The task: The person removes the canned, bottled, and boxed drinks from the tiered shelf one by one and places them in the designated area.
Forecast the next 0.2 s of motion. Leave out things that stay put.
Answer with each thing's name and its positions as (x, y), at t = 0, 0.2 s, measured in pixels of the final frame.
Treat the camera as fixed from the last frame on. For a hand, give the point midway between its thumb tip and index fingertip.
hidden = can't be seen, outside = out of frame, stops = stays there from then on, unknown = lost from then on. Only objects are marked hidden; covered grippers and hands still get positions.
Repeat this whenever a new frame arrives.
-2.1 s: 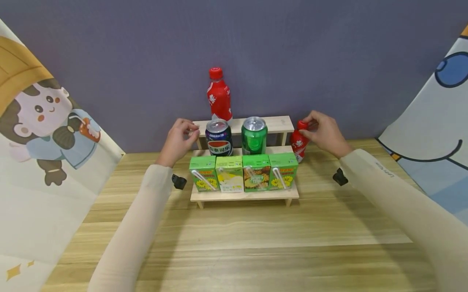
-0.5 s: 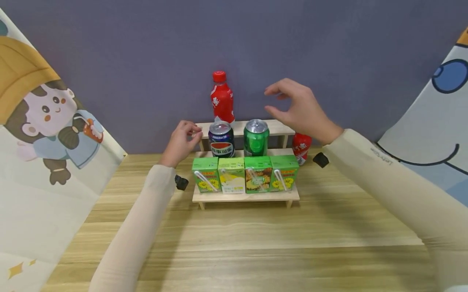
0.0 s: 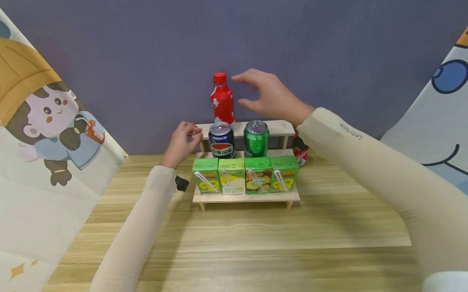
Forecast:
right hand: (237, 91) (228, 87)

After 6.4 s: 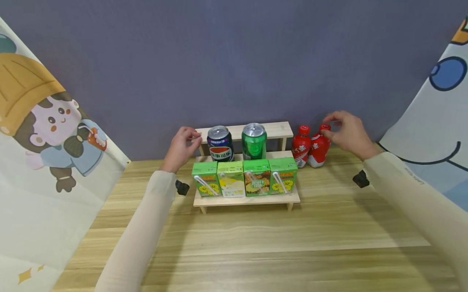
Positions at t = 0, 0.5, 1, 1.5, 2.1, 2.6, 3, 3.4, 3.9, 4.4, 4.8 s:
green soda can: (254, 142) (254, 142) (254, 142) (254, 142) (254, 142) (254, 142) (254, 142) (254, 142) (258, 137) (273, 123) (297, 117)
right hand: (326, 128) (314, 127) (305, 135) (277, 138) (254, 138) (256, 138) (255, 139) (255, 140) (260, 134) (277, 119) (305, 112)

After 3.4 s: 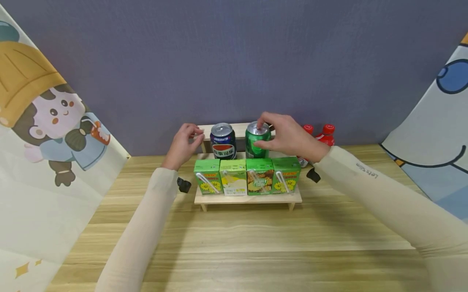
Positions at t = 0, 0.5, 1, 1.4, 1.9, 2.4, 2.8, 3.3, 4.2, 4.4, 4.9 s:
green soda can: (257, 140) (262, 135) (278, 122) (303, 116) (325, 134) (317, 159) (312, 166) (310, 165) (308, 164) (303, 180) (303, 180)
right hand: (259, 138) (265, 133) (283, 117) (311, 111) (332, 131) (323, 158) (317, 164) (313, 163) (313, 161) (315, 158) (306, 145)

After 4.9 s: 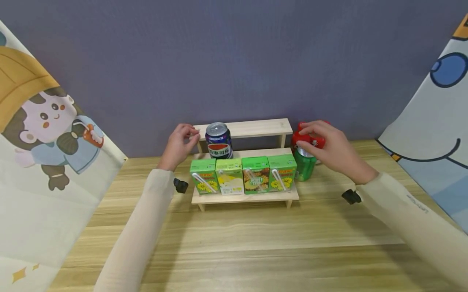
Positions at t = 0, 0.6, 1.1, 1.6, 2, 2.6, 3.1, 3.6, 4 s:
blue Pepsi can: (219, 141) (219, 141) (219, 141) (219, 141) (218, 142) (220, 143) (225, 135) (243, 133) (278, 126)
left hand: (200, 135) (200, 135) (199, 135) (198, 135) (199, 135) (199, 135) (197, 135) (193, 144) (193, 144)
right hand: (302, 143) (268, 141) (236, 139) (220, 136) (217, 139) (217, 142) (225, 130) (242, 130) (282, 120)

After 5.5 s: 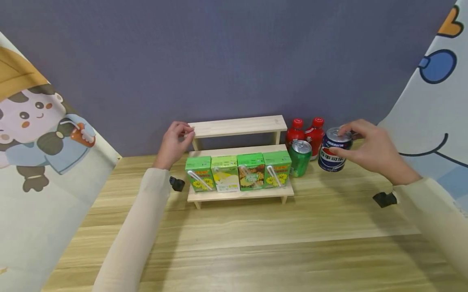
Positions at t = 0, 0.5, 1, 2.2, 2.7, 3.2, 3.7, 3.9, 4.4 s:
blue Pepsi can: (335, 149) (327, 157) (324, 157) (321, 153) stops
right hand: (340, 145) (331, 153) (328, 154) (326, 147) (310, 153) (285, 164) (281, 166) stops

